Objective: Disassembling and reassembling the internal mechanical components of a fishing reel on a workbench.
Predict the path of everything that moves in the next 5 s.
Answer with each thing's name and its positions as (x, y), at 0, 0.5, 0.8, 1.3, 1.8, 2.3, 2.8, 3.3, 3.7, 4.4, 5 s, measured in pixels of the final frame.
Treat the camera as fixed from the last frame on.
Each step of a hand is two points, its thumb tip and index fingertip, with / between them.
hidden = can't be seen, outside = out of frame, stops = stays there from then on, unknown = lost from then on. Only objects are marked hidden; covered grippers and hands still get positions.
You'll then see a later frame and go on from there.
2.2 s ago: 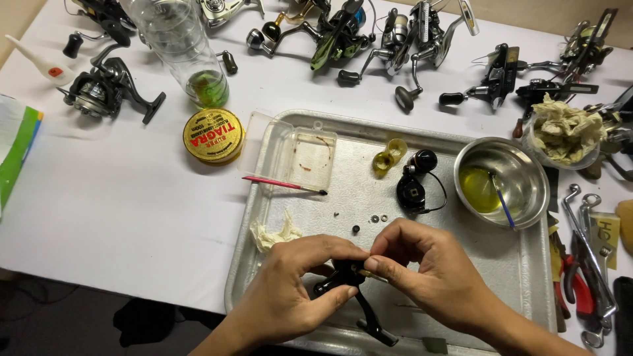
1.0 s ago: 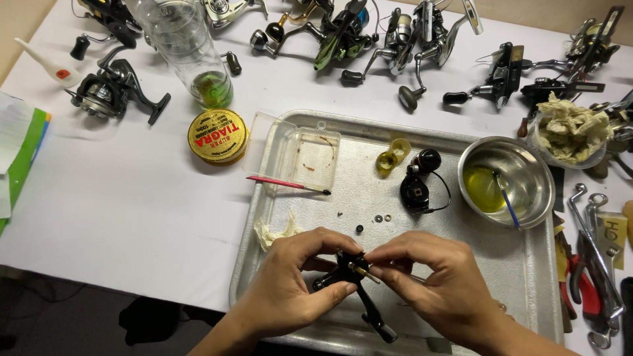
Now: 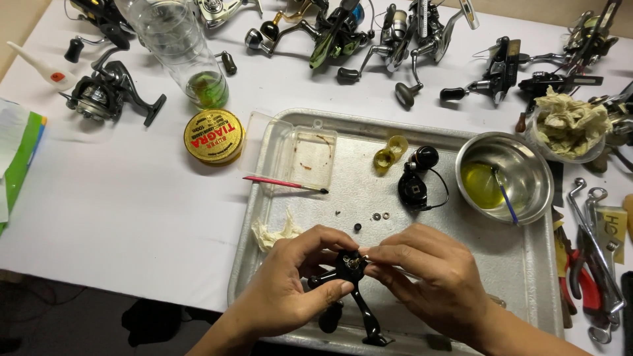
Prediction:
right hand: (366, 267)/(365, 254) (362, 277)/(366, 258) (369, 267)/(369, 263) (372, 265)/(371, 263) (379, 257)/(374, 258) (376, 262)/(373, 263) (374, 270)/(376, 280) (372, 271)/(383, 288) (375, 257)/(375, 269) (386, 260)/(392, 267) (379, 273)/(376, 250)

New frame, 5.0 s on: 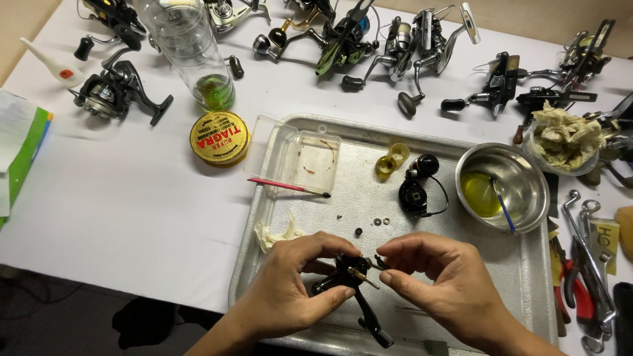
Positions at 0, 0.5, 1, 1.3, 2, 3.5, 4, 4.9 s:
black fishing reel body: (349, 272) (351, 276) (351, 276) (351, 272) (350, 275) (352, 281) stops
left hand: (352, 289)/(360, 257) (353, 293)/(362, 259) (352, 293)/(361, 259) (353, 288)/(359, 256) (354, 288)/(360, 258) (351, 295)/(361, 266) stops
right hand: (381, 277)/(378, 254) (373, 284)/(370, 262) (368, 283)/(369, 266) (373, 281)/(374, 268) (369, 281)/(368, 268) (373, 283)/(373, 277) (372, 282)/(371, 283) (368, 277)/(378, 281)

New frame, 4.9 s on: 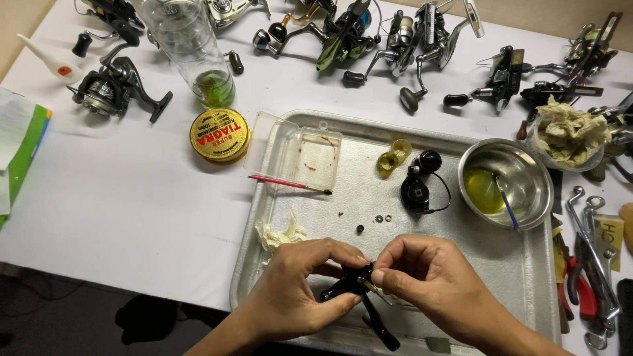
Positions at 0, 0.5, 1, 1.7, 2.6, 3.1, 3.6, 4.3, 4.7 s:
black fishing reel body: (356, 282) (354, 280) (358, 286) (363, 294) (360, 285) (359, 282) (358, 281) (358, 282) (361, 287)
left hand: (358, 296)/(363, 268) (358, 298)/(367, 265) (358, 298)/(367, 271) (374, 296)/(373, 284) (364, 294)/(366, 270) (360, 296)/(358, 263) (358, 296)/(360, 258) (359, 299)/(358, 264) (364, 303)/(359, 276)
right hand: (370, 274)/(380, 278) (371, 278)/(372, 275) (372, 280)/(384, 277) (377, 286)/(397, 280) (372, 282)/(375, 271) (372, 284)/(378, 276) (373, 283)/(378, 275) (371, 286)/(377, 278) (373, 290)/(375, 272)

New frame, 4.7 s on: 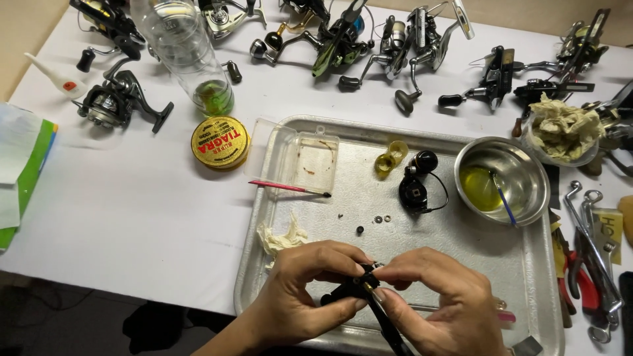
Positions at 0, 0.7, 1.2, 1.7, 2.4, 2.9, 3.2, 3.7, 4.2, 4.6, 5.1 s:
black fishing reel body: (361, 287) (370, 283) (370, 292) (367, 295) (371, 299) (372, 302) (371, 300) (370, 299) (332, 288) (323, 280) (329, 269)
left hand: (365, 302)/(359, 276) (362, 303)/(373, 269) (361, 274)/(367, 274) (358, 270)/(354, 268) (363, 272)/(361, 266) (368, 295)/(359, 274) (368, 289)/(356, 273) (361, 280)/(357, 272) (313, 265)/(320, 263) (303, 257)/(310, 258) (313, 250)/(314, 251)
right hand: (373, 290)/(374, 272) (382, 297)/(387, 280) (381, 304)/(388, 289) (375, 305)/(381, 288) (383, 297)/(389, 293) (383, 306)/(384, 284) (382, 310)/(387, 291) (382, 312)/(387, 287) (432, 244)/(428, 235) (384, 216)/(387, 214) (361, 236)/(367, 227)

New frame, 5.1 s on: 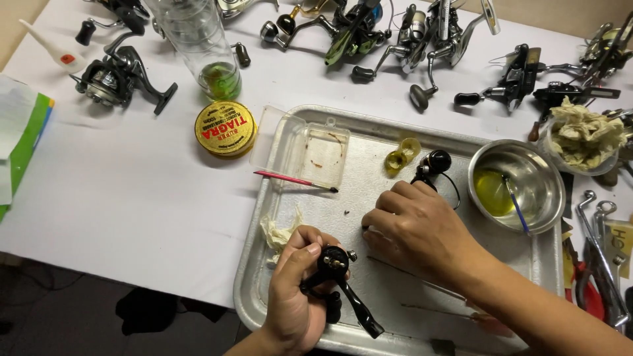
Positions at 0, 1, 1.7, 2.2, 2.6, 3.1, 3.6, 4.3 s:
black fishing reel body: (333, 266) (343, 268) (355, 279) (355, 277) (356, 278) (359, 281) stops
small black bushing: (365, 227) (407, 229) (389, 235) stops
tiny metal screw: (346, 213) (346, 213) (346, 213) (354, 229) (362, 244) (374, 268) hidden hidden
left hand: (318, 246)/(319, 246) (331, 251)/(324, 245) (345, 265)/(336, 256) (346, 265)/(338, 258) (349, 266)/(340, 259) (351, 271)/(341, 260) (354, 272)/(342, 263) (362, 273)/(346, 264)
right hand: (367, 233)/(374, 225) (408, 239)/(411, 227) (402, 209)/(403, 204) (347, 211)/(357, 205) (356, 216)/(362, 213) (380, 271)/(376, 276) (375, 278)/(374, 281) (380, 282)/(383, 280)

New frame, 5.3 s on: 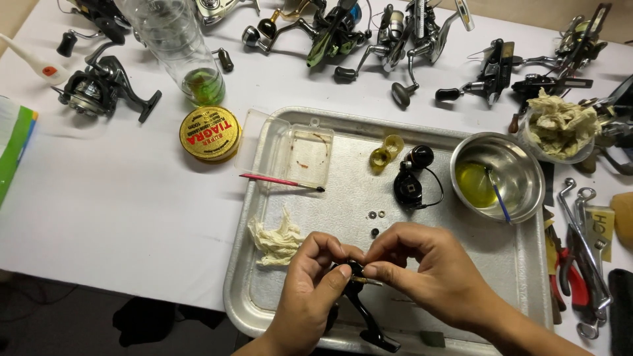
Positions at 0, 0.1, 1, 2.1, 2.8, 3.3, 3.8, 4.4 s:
black fishing reel body: (352, 277) (351, 277) (347, 277) (368, 288) (370, 288) (369, 287) (383, 251) (391, 208)
left hand: (347, 268)/(340, 260) (345, 266)/(338, 259) (340, 262)/(339, 255) (370, 279)/(364, 270) (373, 282)/(370, 274) (375, 282)/(377, 270) (393, 246)/(398, 238) (405, 200)/(410, 192)
right hand: (364, 269)/(369, 264) (362, 270)/(367, 267) (459, 269)/(458, 264) (385, 294)/(387, 289) (391, 290)/(393, 286) (397, 285)/(396, 284) (406, 254)/(409, 250) (416, 212)/(413, 209)

